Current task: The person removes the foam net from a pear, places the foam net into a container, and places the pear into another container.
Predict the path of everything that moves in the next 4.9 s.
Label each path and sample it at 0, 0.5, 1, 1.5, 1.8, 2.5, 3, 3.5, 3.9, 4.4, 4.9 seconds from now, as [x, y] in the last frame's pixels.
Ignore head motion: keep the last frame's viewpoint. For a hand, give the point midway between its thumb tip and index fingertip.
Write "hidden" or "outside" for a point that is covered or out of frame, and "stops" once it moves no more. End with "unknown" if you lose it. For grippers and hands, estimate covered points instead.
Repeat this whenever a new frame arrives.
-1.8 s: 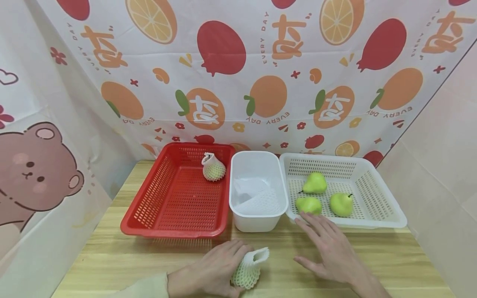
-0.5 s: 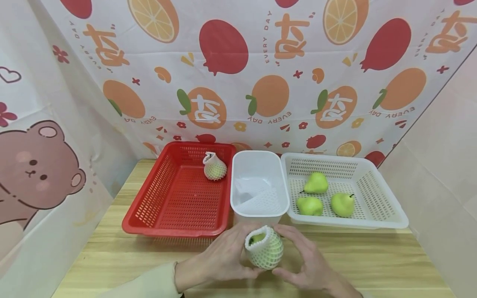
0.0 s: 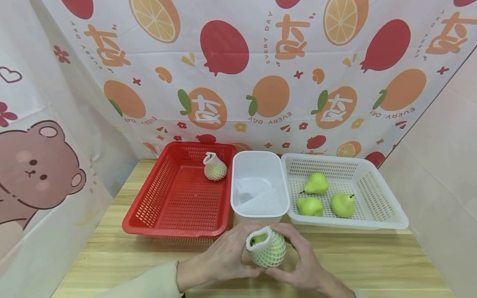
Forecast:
green pear: [268, 249] [270, 249] [275, 250] [279, 243] [280, 241] [276, 243] [272, 247] [270, 248] [271, 249] [274, 250] [275, 249]
right hand: [257, 250] [259, 249] [263, 251] [270, 247] [268, 247] [263, 251] [261, 256] [264, 257] [269, 251] [265, 252] [262, 252]

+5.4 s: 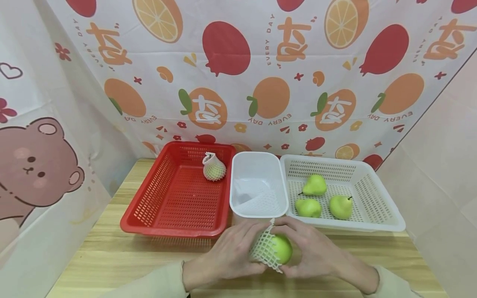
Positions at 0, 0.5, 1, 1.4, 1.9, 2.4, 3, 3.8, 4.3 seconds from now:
green pear: [277, 249] [287, 242] [305, 235] [316, 237] [321, 240] stops
white foam net: [265, 248] [262, 242] [259, 237] [257, 226] [263, 201] [265, 183] [259, 173] stops
left hand: [256, 245] [253, 240] [248, 235] [246, 226] [255, 202] [261, 185] [258, 170] [257, 161] [255, 161]
right hand: [263, 253] [277, 247] [297, 241] [306, 241] [309, 244] stops

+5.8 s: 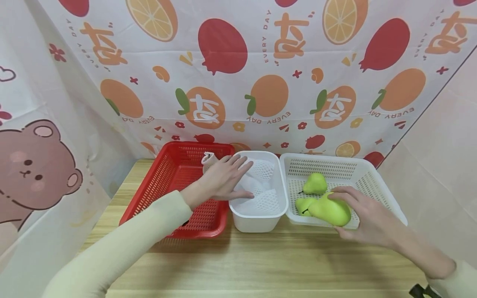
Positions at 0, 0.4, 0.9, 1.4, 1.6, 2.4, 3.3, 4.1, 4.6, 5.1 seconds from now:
green pear: [330, 209] [326, 200] [322, 189] [317, 185] [314, 185] [302, 186] [301, 186] [308, 191] stops
left hand: [240, 179] [236, 188] [230, 206] [221, 220] [219, 223] [219, 223] [216, 220] [207, 208] [200, 195] [196, 178]
right hand: [318, 212] [317, 203] [312, 192] [304, 189] [302, 186] [288, 187] [289, 187] [296, 186] [299, 192] [300, 203]

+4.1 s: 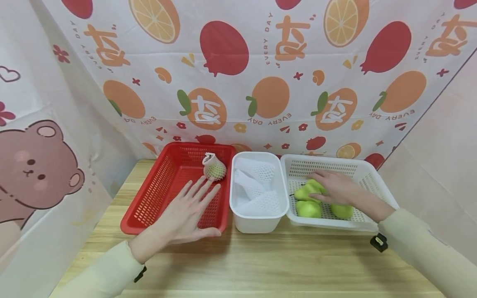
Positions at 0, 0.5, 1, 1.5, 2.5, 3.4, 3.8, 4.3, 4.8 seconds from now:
left hand: [208, 209] [201, 196] [197, 178] [192, 164] [195, 162] [202, 169] [204, 171] stops
right hand: [297, 188] [300, 193] [300, 204] [297, 217] [298, 226] stops

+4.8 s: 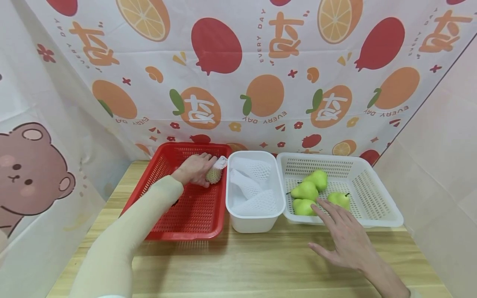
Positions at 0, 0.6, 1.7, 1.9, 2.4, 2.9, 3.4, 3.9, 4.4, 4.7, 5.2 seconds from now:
green pear in white foam net: [214, 172] [215, 172] [208, 171] [206, 172] [207, 175] [209, 180] [215, 193] [227, 214] [242, 238] [248, 248] [253, 269]
left hand: [199, 174] [200, 174] [191, 173] [190, 175] [191, 177] [193, 183] [200, 198] [212, 220] [222, 242] [229, 251] [236, 270]
right hand: [298, 225] [299, 225] [299, 224] [299, 224] [297, 223] [295, 223] [295, 224] [291, 226] [287, 229] [286, 231] [285, 233]

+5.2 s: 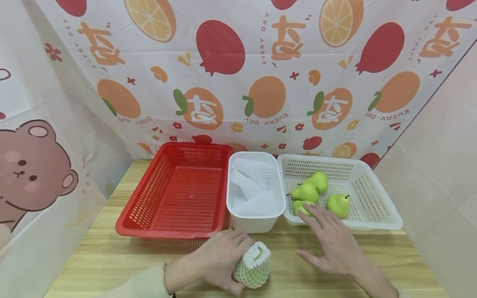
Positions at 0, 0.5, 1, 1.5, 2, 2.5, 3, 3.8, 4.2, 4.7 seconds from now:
green pear in white foam net: [253, 267] [252, 273] [251, 275] [256, 270] [264, 256] [269, 251] [272, 252] [275, 253] [280, 252] [285, 243]
left hand: [236, 269] [235, 273] [235, 276] [239, 272] [246, 257] [252, 251] stops
right hand: [285, 233] [283, 234] [283, 234] [279, 239] [271, 247] [265, 253] [263, 254] [266, 255] [271, 255] [278, 249]

